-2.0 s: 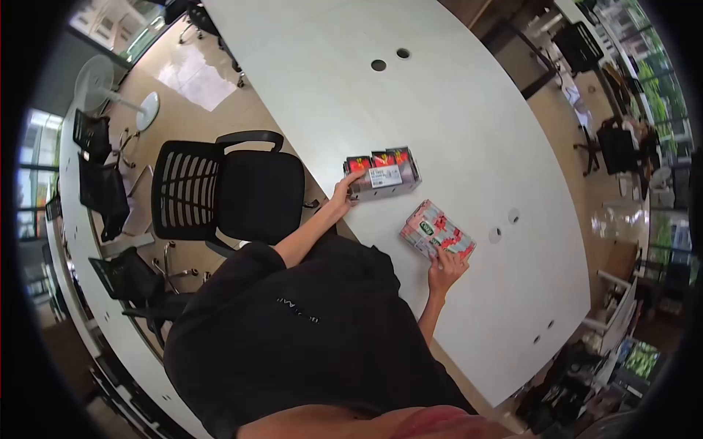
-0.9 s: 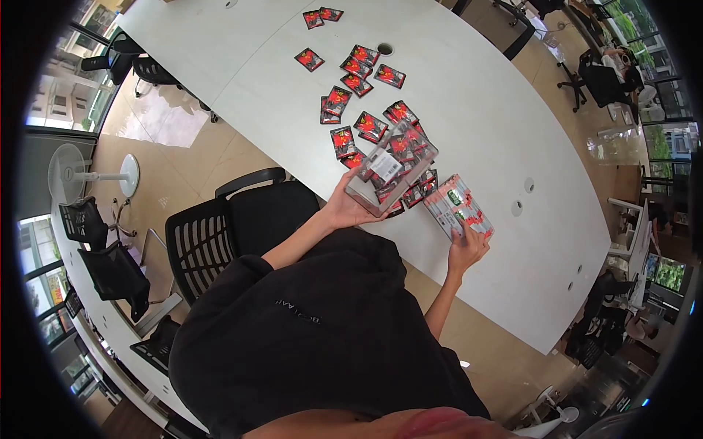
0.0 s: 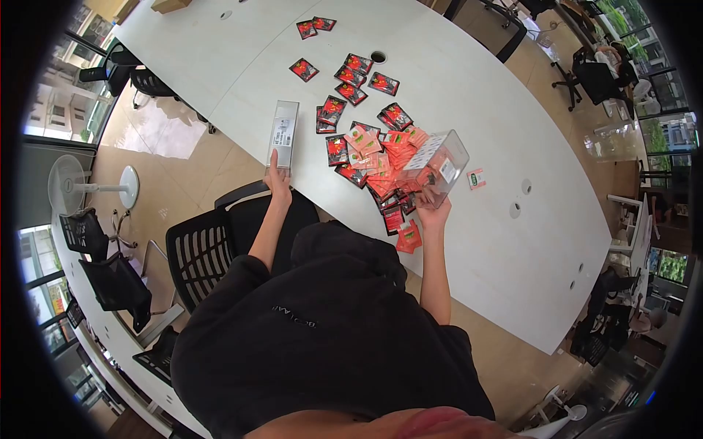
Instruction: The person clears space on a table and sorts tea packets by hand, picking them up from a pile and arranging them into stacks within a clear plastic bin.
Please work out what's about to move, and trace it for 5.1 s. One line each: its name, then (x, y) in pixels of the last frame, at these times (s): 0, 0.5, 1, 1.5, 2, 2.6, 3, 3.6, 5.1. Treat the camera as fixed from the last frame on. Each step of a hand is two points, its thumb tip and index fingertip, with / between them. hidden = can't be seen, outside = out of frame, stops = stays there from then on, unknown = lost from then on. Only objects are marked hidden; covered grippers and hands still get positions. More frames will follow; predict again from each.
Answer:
clear plastic bin: (283, 136) (289, 137) (292, 144) stops
clear plastic bin: (435, 168) (482, 236) (468, 241) (465, 240) (460, 238) stops
black mesh office chair: (239, 236) (239, 236) (239, 236) (239, 236) (239, 236) (239, 236) (258, 210) (255, 252) (278, 232)
left hand: (274, 153)/(276, 155) (301, 159)/(262, 156) (307, 170)/(265, 166) (309, 174)/(266, 170) (278, 212)/(278, 219) (295, 242)/(288, 237) (266, 207)/(253, 188) (249, 190)/(240, 181) (308, 195)/(310, 190)
right hand: (440, 188)/(439, 191) (475, 240)/(486, 239) (459, 244)/(471, 240) (452, 244)/(462, 234) (447, 244)/(457, 236) (436, 322)/(440, 319) (346, 305)/(350, 308) (304, 294)/(315, 302) (321, 281)/(332, 281)

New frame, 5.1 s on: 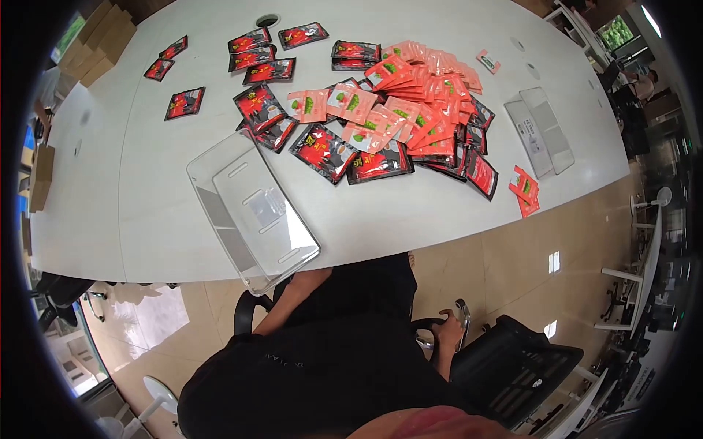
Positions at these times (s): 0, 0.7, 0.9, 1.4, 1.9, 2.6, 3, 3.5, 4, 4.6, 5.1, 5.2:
red strawberry tea packet: (524, 185) (524, 185) (524, 185) (524, 185) (524, 185) (516, 174) (469, 150) hidden hidden hidden hidden hidden
left hand: (331, 256)/(327, 248) (362, 245)/(354, 241) (362, 250)/(354, 246) (362, 253)/(353, 250) (374, 245)/(366, 244) (372, 262)/(367, 258) (380, 262)/(374, 259) (424, 375)/(454, 361) (386, 364)/(417, 352) (364, 394)/(394, 393) (370, 345)/(403, 329) (373, 356)/(403, 332)
right hand: (434, 325)/(444, 314) (592, 344)/(544, 368) (596, 354)/(572, 363) (602, 324)/(574, 348) (486, 323)/(454, 323) (501, 192)/(517, 175) (428, 169)/(458, 139) (443, 157)/(458, 134) (438, 157)/(456, 135) unknown

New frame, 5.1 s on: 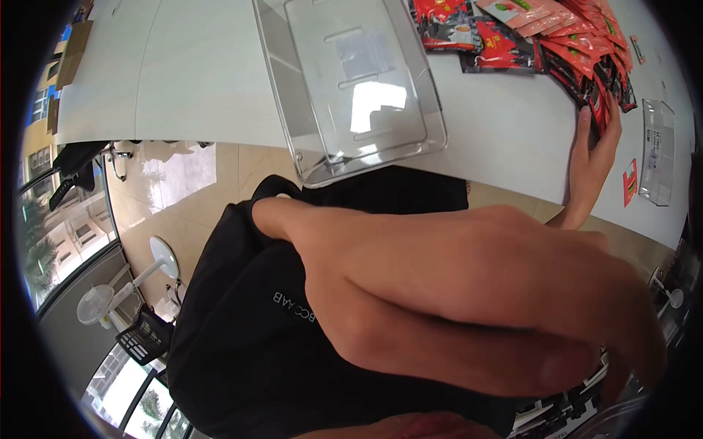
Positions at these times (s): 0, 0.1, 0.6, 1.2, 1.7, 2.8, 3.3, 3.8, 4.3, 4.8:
left hand: (532, 370)/(594, 362) (522, 387)/(599, 372) (468, 399)/(535, 391) outside (543, 422)/(577, 406) (613, 388)/(598, 382) (591, 407)/(593, 375) (578, 405)/(579, 374) (593, 420)/(605, 400) (591, 422)/(604, 394)

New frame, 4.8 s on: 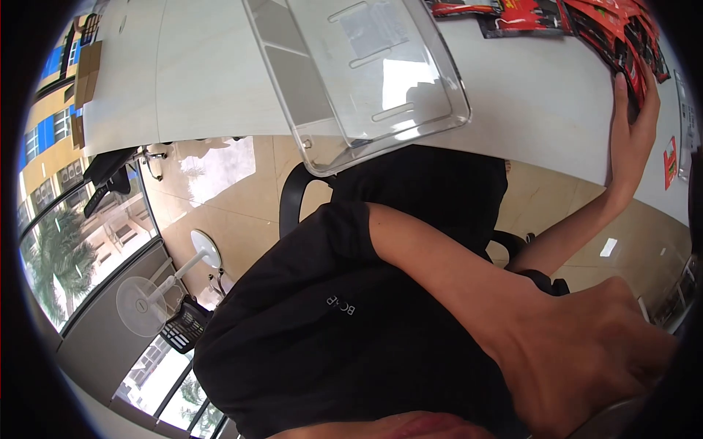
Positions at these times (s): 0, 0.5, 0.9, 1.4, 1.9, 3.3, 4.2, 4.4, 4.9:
clear plastic bin: (358, 66) (358, 66) (358, 66) (358, 66) outside outside stops
right hand: (622, 73)/(640, 63) (622, 75)/(641, 63) (629, 81)/(648, 65) (644, 90)/(655, 77) (627, 88)/(627, 61) unknown

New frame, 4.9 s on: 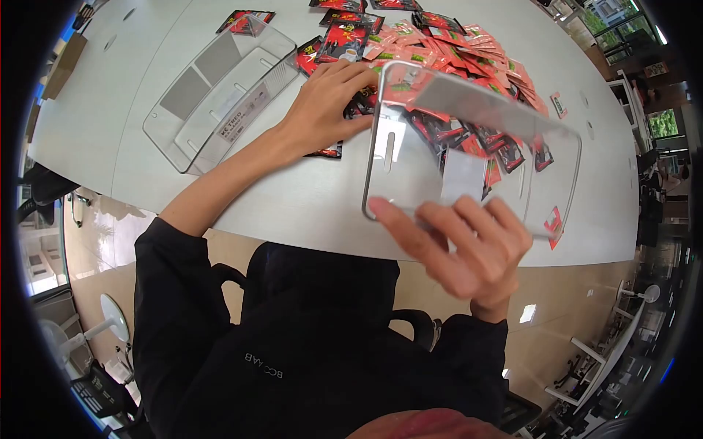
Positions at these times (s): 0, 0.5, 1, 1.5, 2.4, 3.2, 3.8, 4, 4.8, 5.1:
clear plastic bin: (472, 154) (423, 206) (406, 200) (423, 184) (425, 122) (433, 154) stops
stack of red strawberry tea packets: hidden hidden hidden hidden (456, 49) (494, 55) (407, 73) (396, 73) (409, 79) (408, 80)
left hand: (372, 118)/(379, 85) (375, 122)/(379, 85) (379, 105)/(373, 78) (373, 80)/(363, 68) (362, 109)/(348, 66) (375, 104)/(353, 72) (375, 120)/(396, 106) (362, 93)/(379, 96) (386, 116)/(372, 68) (382, 113)/(364, 64)
right hand: (430, 220)/(381, 193) (389, 256)/(344, 231) (369, 245)/(327, 216) (382, 225)/(345, 192) (455, 76)/(448, 38) (515, 79)/(507, 58) (435, 126)/(426, 108) (420, 134)/(415, 113) (459, 100)/(515, 70) (461, 104)/(508, 67)

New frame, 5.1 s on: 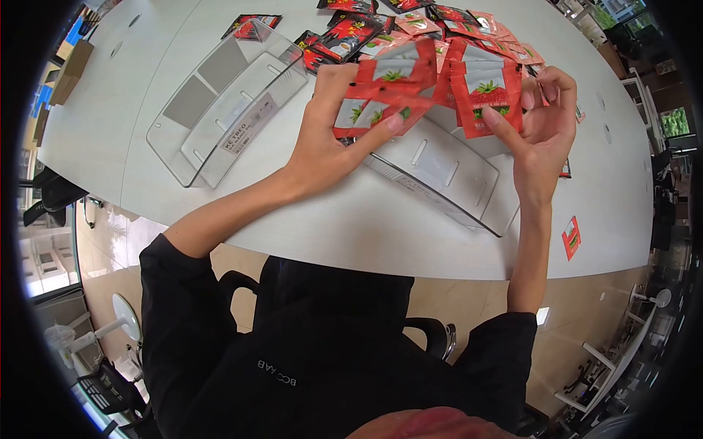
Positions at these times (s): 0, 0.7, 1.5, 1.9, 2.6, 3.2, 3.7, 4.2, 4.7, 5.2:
stack of red strawberry tea packets: (423, 88) (442, 128) (397, 115) (416, 155) (423, 133) (358, 73) (406, 122) (427, 145) (358, 76) (364, 79)
red strawberry tea packet: hidden hidden hidden hidden (445, 176) (454, 154) (451, 161) (430, 155) hidden hidden
red strawberry tea packet: hidden hidden hidden hidden hidden (406, 148) (406, 148) (406, 148) (406, 148) (421, 153)
left hand: (396, 124)/(376, 70) (416, 168)/(412, 130) (377, 110)/(385, 86) (396, 148)/(421, 120) (389, 145)/(412, 118) (345, 85)/(360, 92) (390, 136)/(405, 112) (413, 186)/(417, 137) (377, 104)/(379, 94) (374, 90)/(381, 85)
right hand: (481, 114)/(530, 73) (465, 150)/(488, 68) (472, 144)/(469, 137) (468, 134)/(462, 118) (443, 146)/(444, 106) (452, 163)/(456, 126) (466, 155)/(467, 145) (434, 161)/(497, 102) (456, 134)/(455, 104) (430, 174)/(423, 112)

